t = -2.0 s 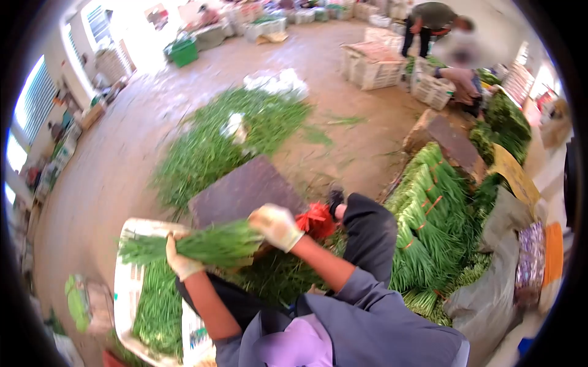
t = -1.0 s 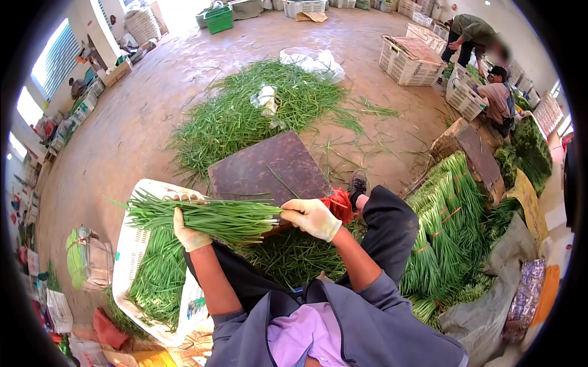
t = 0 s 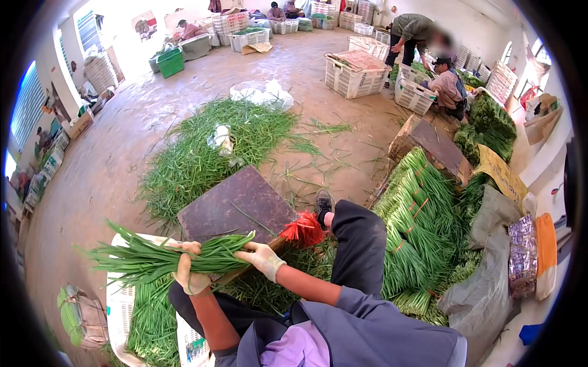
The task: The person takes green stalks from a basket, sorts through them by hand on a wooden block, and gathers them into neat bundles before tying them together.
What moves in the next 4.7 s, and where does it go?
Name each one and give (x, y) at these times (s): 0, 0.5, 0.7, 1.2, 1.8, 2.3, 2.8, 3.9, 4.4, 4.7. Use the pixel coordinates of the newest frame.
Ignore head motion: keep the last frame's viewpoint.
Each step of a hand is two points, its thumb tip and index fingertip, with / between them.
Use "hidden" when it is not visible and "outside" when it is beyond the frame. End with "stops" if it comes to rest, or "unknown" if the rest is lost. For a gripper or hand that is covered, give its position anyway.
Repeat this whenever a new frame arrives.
bunch of green stalks: (179, 258) (167, 266) (169, 269) (170, 267) (222, 237) (238, 243) (204, 245) (194, 250) (197, 250) (200, 253)
left hand: (185, 257)/(179, 244) (146, 264)/(146, 262) (138, 270)/(137, 265) (141, 268)/(138, 259) (212, 232)/(219, 226) (230, 241)/(239, 230) (206, 235)/(205, 227) (182, 245)/(184, 234) (187, 245)/(194, 234) (180, 247)/(185, 239)
right hand: (236, 256)/(235, 248) (273, 253)/(276, 250) (266, 247)/(268, 238) (273, 259)/(271, 248) (240, 268)/(233, 251) (248, 255)/(240, 256) (235, 254)/(235, 244) (232, 258)/(230, 245) (234, 251)/(232, 246) (255, 238)/(252, 237)

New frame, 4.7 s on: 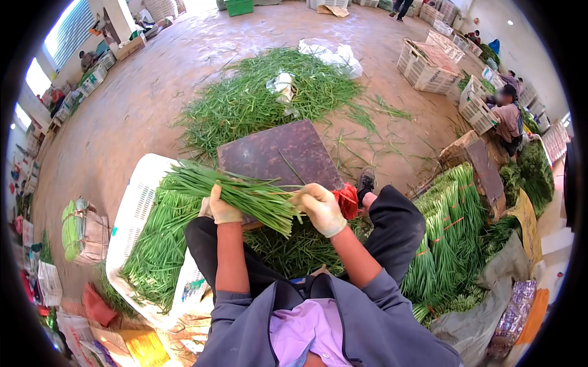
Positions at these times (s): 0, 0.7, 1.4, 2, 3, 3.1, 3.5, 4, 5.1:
bunch of green stalks: (235, 195) (219, 195) (214, 196) (216, 198) (241, 204) (241, 204) (234, 201) stops
left hand: (215, 183)/(223, 176) (190, 189)/(191, 178) (186, 188)/(194, 177) (190, 189)/(195, 177) (219, 188)/(229, 181) (219, 189)/(227, 182) (213, 188)/(219, 183) (207, 189)/(215, 185) (201, 191)/(206, 190)
right hand: (305, 197)/(300, 194) (406, 153)/(405, 150) (364, 140)/(356, 143) (290, 215)/(288, 217) (273, 188)/(273, 190) (273, 195)/(274, 198) (281, 203)/(282, 205) (268, 217)/(269, 210) (313, 192)/(309, 189)

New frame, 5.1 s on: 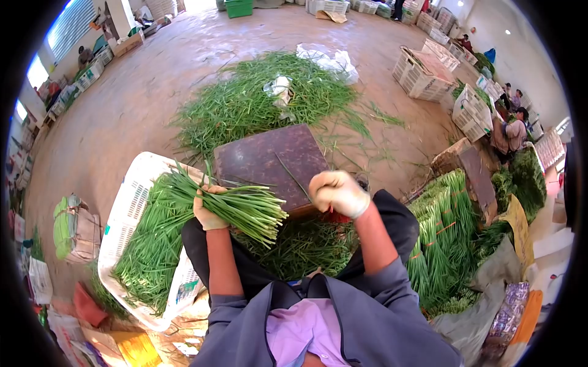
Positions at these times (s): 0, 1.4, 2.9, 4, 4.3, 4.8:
bunch of green stalks: (230, 204) (222, 201) (257, 176) (294, 139) (265, 177) (266, 173)
left hand: (199, 191)/(204, 190) (217, 184)/(238, 171) (278, 208)/(265, 202) (293, 181)/(281, 168) (270, 194)/(267, 192) (263, 196)/(252, 194)
right hand: (313, 194)/(309, 192) (247, 212)/(240, 202) (271, 209)/(270, 195) (295, 173)/(297, 165) (275, 196)/(277, 193) (290, 185)/(294, 177)

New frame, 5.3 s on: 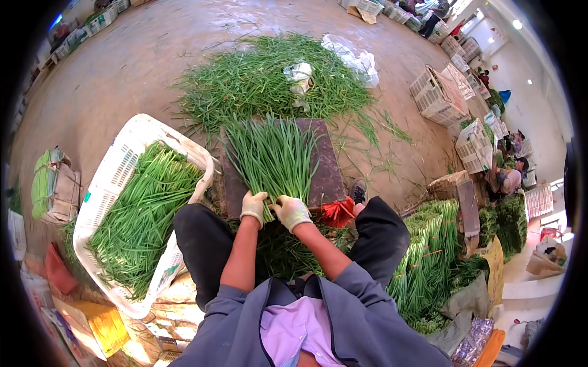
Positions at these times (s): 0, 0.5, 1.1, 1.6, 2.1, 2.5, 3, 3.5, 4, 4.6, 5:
left hand: (265, 192)/(263, 188) (264, 192)/(261, 188) (268, 200)/(259, 189) (268, 200)/(260, 191) (280, 189)/(258, 182) (266, 191)/(261, 185) (267, 195)/(263, 188) stops
right hand: (273, 206)/(279, 203) (284, 204)/(284, 201) (317, 189)/(314, 181) (282, 200)/(286, 196) (289, 201)/(289, 200) (291, 229)/(290, 228) (276, 213)/(278, 206) (274, 229)/(274, 226) (276, 220)/(277, 225) (275, 206)/(277, 204) (283, 206)/(285, 205)

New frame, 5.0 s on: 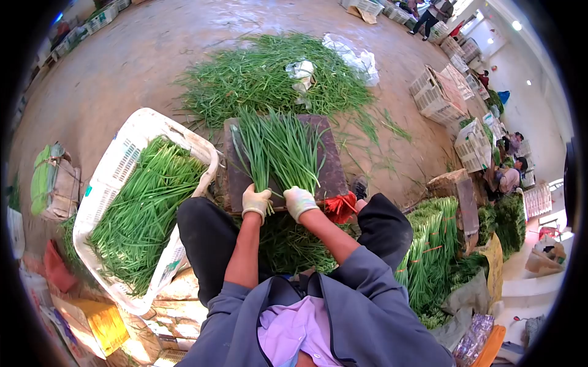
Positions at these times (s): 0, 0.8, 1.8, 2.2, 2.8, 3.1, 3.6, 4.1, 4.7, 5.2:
left hand: (270, 190)/(266, 186) (280, 188)/(282, 197) (278, 192)/(276, 193) (279, 189)/(277, 191) (275, 194)/(278, 198) (274, 196)/(274, 196) (282, 195)/(282, 195) (279, 193)/(280, 193) stops
right hand: (287, 200)/(289, 199) (281, 206)/(285, 200) (298, 239)/(298, 232) (279, 233)/(281, 231) (281, 193)/(281, 187) (294, 192)/(299, 189) (294, 198)/(299, 195) (285, 211)/(286, 208) (283, 195)/(285, 194) (288, 202)/(289, 198)

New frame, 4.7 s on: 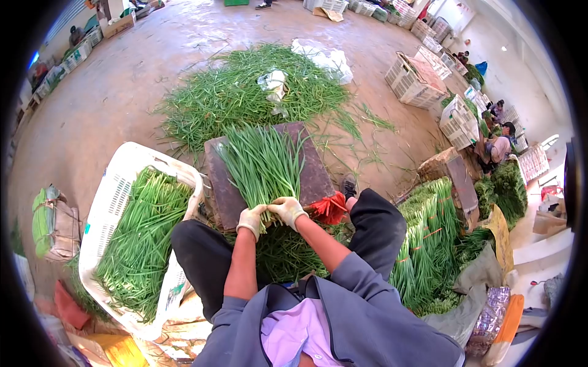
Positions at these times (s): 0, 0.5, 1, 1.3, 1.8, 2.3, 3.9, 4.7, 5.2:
right hand: (268, 206)/(272, 204) (274, 212)/(275, 208) (272, 213)/(274, 206) (277, 247)/(277, 245) (275, 212)/(280, 208) (301, 252)/(303, 250) (337, 156)/(343, 151) (276, 209)/(279, 206) (273, 210)/(283, 209)

